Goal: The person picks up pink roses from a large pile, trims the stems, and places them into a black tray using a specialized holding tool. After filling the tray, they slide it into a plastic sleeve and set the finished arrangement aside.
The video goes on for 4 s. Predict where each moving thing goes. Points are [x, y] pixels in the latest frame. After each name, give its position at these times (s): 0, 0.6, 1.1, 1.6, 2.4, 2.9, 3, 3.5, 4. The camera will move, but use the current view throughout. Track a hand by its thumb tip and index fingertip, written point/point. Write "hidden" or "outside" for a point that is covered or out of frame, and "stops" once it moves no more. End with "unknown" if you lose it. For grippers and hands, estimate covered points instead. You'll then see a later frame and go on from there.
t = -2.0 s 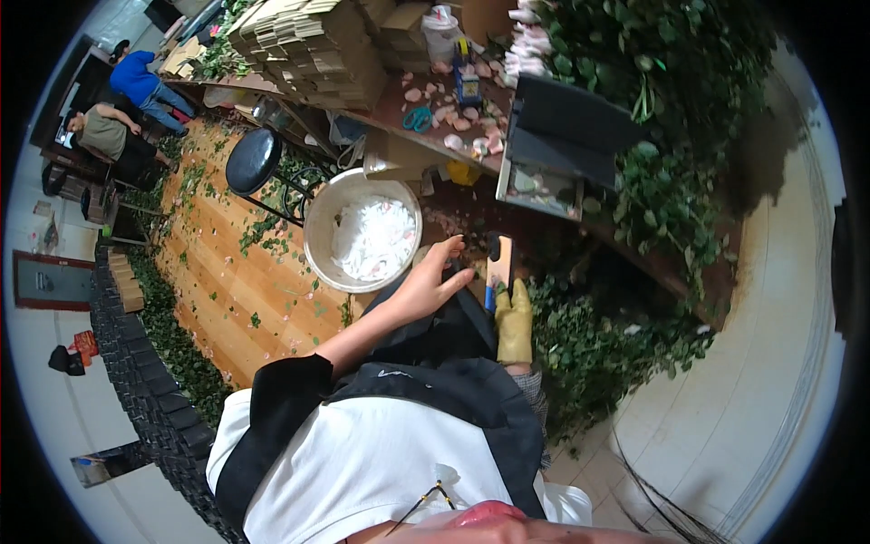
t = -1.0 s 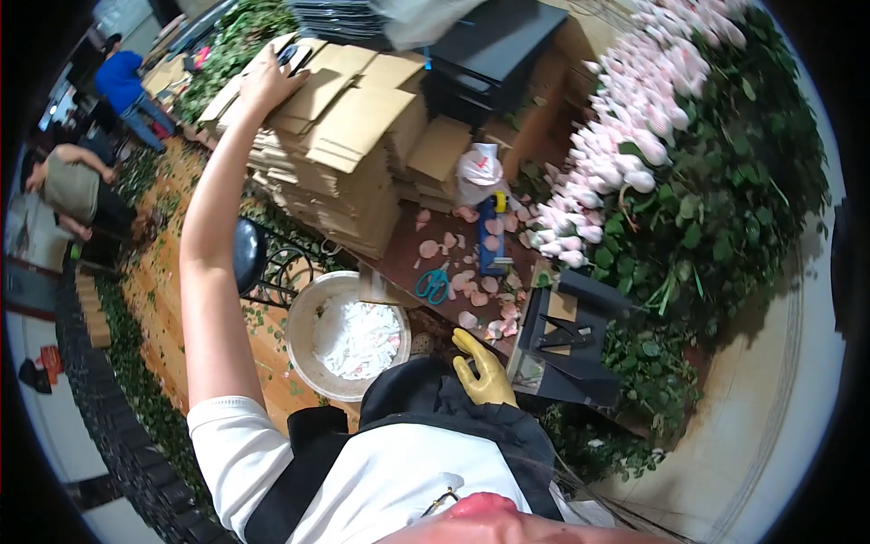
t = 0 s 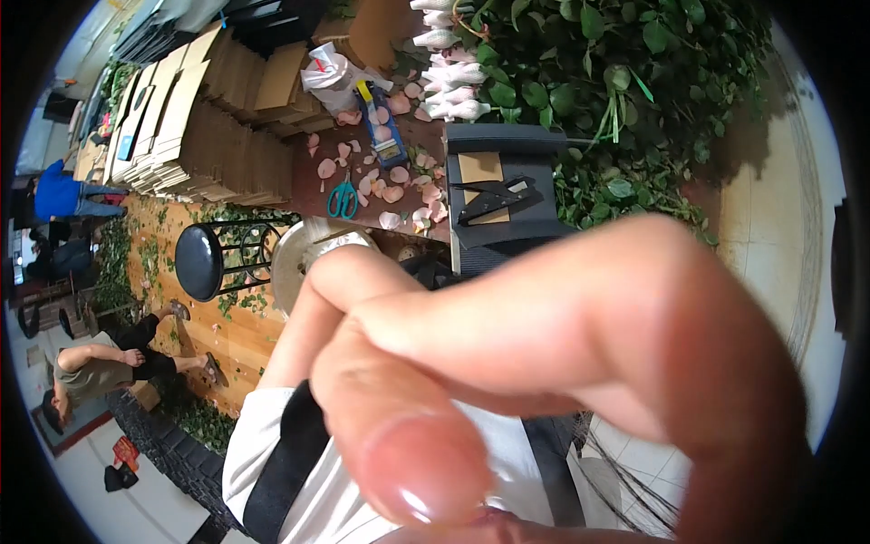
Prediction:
black stapler: [496, 199] [496, 199] [496, 199] [502, 196] [425, 214] [364, 193] stops
black wrapping sheet: [517, 190] [517, 190] [517, 190] [515, 232] [500, 203] [500, 198] [502, 199] [507, 180] [499, 199]
small brown cardboard piece: [483, 182] [483, 182] [483, 182] [483, 182] [480, 189] [479, 189] [481, 189] [473, 182] [467, 198]
left hand: outside [626, 533]/[629, 532] [455, 173]/[456, 163] [480, 212]/[477, 197] [421, 241]/[410, 203] [373, 193]/[354, 191] [402, 190]/[392, 191] [475, 237]/[481, 219] [454, 258]/[467, 240]
right hand: [506, 348]/[505, 297] [544, 332]/[529, 292] [677, 291]/[668, 238] [536, 254]/[532, 206] [493, 198]/[482, 172] [495, 207]/[481, 176] [495, 206]/[482, 176] [528, 220]/[522, 185] [522, 265]/[527, 239]

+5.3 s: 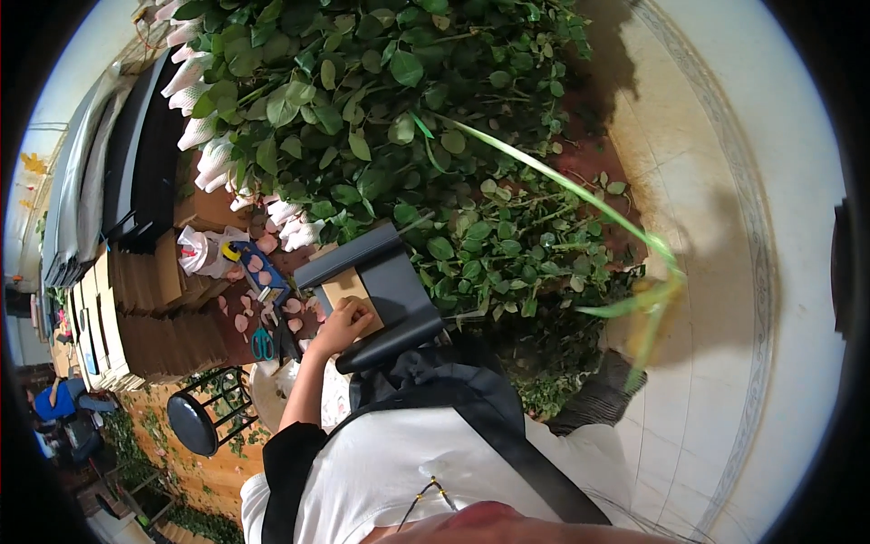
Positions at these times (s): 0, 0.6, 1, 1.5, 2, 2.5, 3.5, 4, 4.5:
small brown cardboard piece: [351, 299] [350, 302] [349, 300] [347, 305] [347, 306] [335, 315] stops
long-stemmed pink rose: hidden hidden hidden [381, 109] [437, 147] [437, 266] [451, 276] [466, 247] [471, 258]
white mesh bud sleeve: hidden hidden hidden hidden [341, 205] [344, 312] [343, 304] [404, 280] [417, 291]
left hand: [371, 316]/[365, 310] [369, 313]/[365, 308] [373, 309]/[369, 306] [375, 306]/[371, 302] [375, 307]/[371, 303] [313, 282]/[351, 285] [318, 292]/[353, 280] [412, 300]/[407, 255] [427, 301]/[413, 273]
right hand: [654, 290]/[641, 281] [520, 182]/[531, 160] [418, 97]/[412, 74] [386, 131]/[384, 107] [472, 145]/[453, 134] [488, 254]/[461, 251] [592, 228]/[620, 225] [453, 264]/[448, 227] [470, 250]/[472, 237]

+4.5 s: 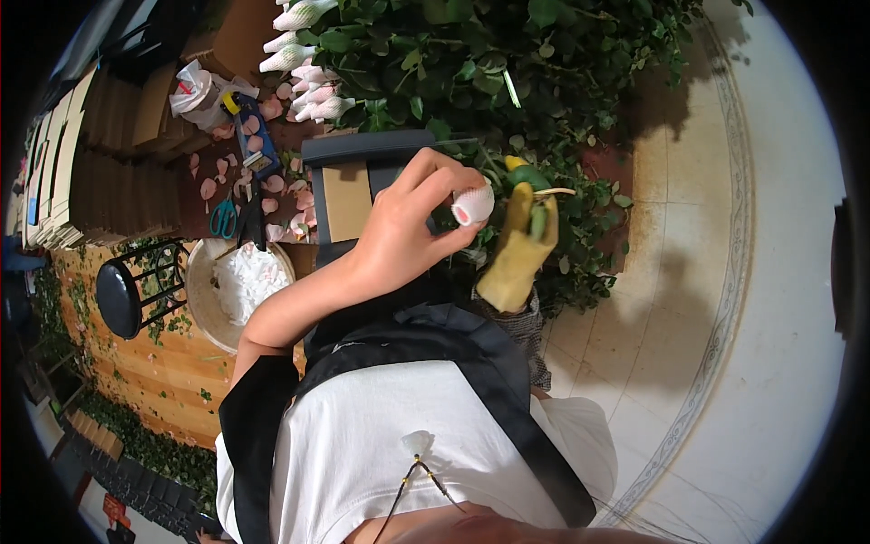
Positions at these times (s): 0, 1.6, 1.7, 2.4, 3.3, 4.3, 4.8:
long-stemmed pink rose: [503, 197] [446, 225] [442, 223] [452, 217] [447, 232] hidden hidden
long-stemmed pink rose: hidden hidden hidden [497, 114] [468, 201] hidden hidden
white mesh bud sleeve: [473, 204] [350, 218] [348, 219] [350, 221] [349, 238] stops
left hand: [473, 220]/[478, 184] [347, 227]/[346, 208] [348, 226]/[347, 208] [356, 227]/[359, 208] [350, 233]/[354, 203] [348, 222]/[347, 205] [346, 219]/[351, 200]
right hand: [518, 187]/[521, 176] [500, 146]/[509, 123] [491, 124]/[500, 98] [543, 139]/[530, 112] [489, 185]/[487, 160] [477, 207]/[471, 196] [523, 34]/[528, 6]

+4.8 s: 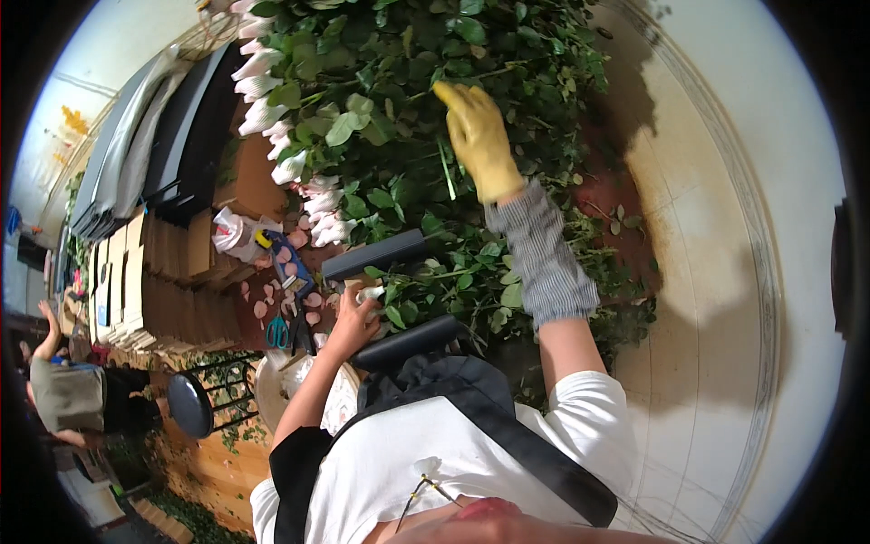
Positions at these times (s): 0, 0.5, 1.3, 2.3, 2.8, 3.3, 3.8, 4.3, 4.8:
long-stemmed pink rose: hidden [390, 126] [451, 270] hidden hidden hidden hidden hidden hidden
long-stemmed pink rose: hidden hidden hidden [439, 271] [464, 269] [452, 265] stops
right hand: [446, 121]/[438, 96] [403, 131]/[384, 106] [457, 276]/[452, 270] [458, 272]/[453, 265] [464, 274]/[452, 256] [467, 249]/[461, 230] [397, 83]/[393, 56] outside outside

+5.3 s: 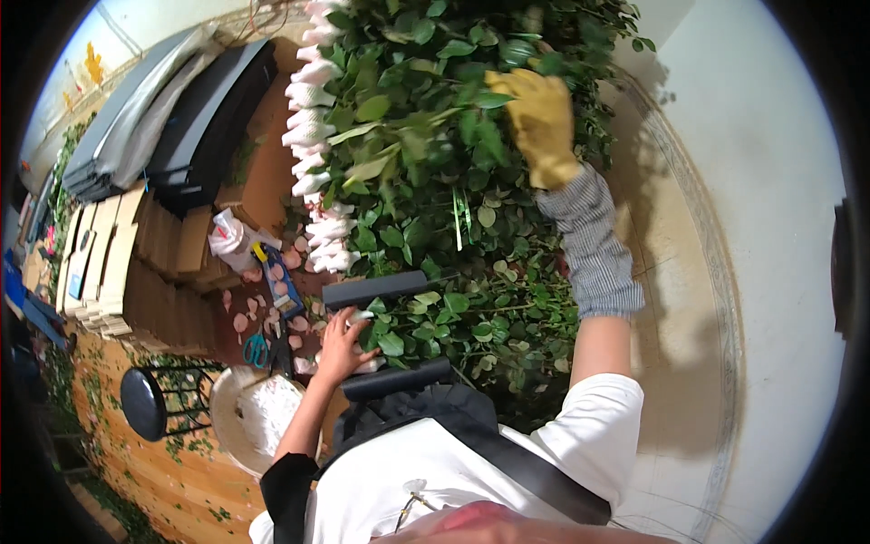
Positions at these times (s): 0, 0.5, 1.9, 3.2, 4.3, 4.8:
long-stemmed pink rose: [469, 106] [579, 225] [426, 261] [431, 232] hidden hidden
right hand: [513, 86]/[505, 84] [610, 272]/[610, 258] [444, 251]/[442, 253] [445, 222]/[442, 211] [520, 287]/[522, 263] [444, 223]/[442, 223]

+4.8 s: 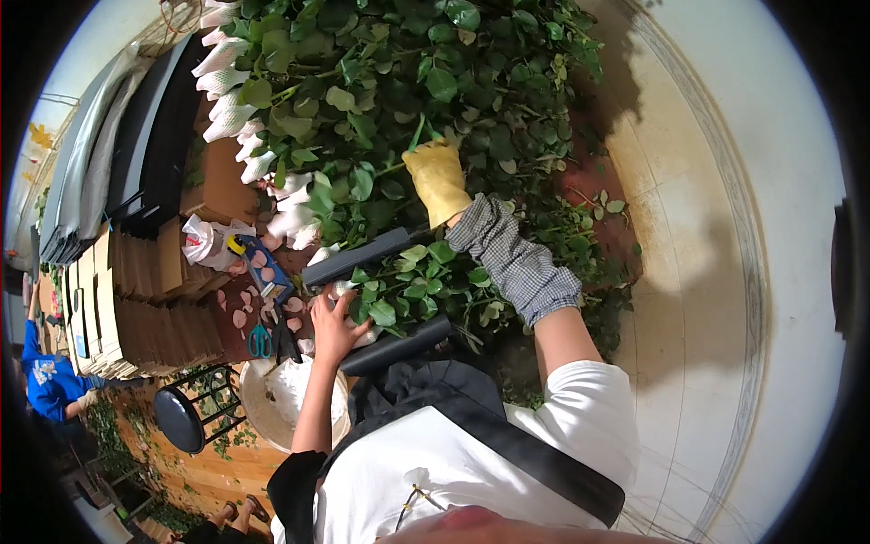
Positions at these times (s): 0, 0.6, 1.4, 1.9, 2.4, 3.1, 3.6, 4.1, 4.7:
long-stemmed pink rose: hidden hidden [447, 293] [404, 314] [433, 310] [437, 302] [428, 300] [432, 296] [443, 293]
long-stemmed pink rose: hidden hidden hidden hidden [423, 295] [427, 288] [420, 285] [425, 281] [436, 278]
long-stemmed pink rose: [408, 163] [682, 204] [445, 258] [387, 274] stops
white mesh bud sleeve: [363, 337] [363, 337] [363, 337] [362, 334] [314, 333] hidden hidden hidden hidden
left hand: [365, 322]/[351, 292] [375, 319]/[357, 290] [382, 316]/[365, 289] [361, 335]/[361, 340] [318, 341]/[321, 348] [335, 333]/[345, 337] [356, 300]/[344, 305] [308, 326]/[313, 334] [330, 324]/[326, 325]
right hand: [416, 164]/[415, 164] [684, 212]/[689, 193] [470, 264]/[451, 247] [359, 333]/[346, 322] [395, 326]/[399, 318] [397, 310]/[403, 301] [379, 298]/[391, 292] [390, 291]/[393, 285] [400, 292]/[408, 290]

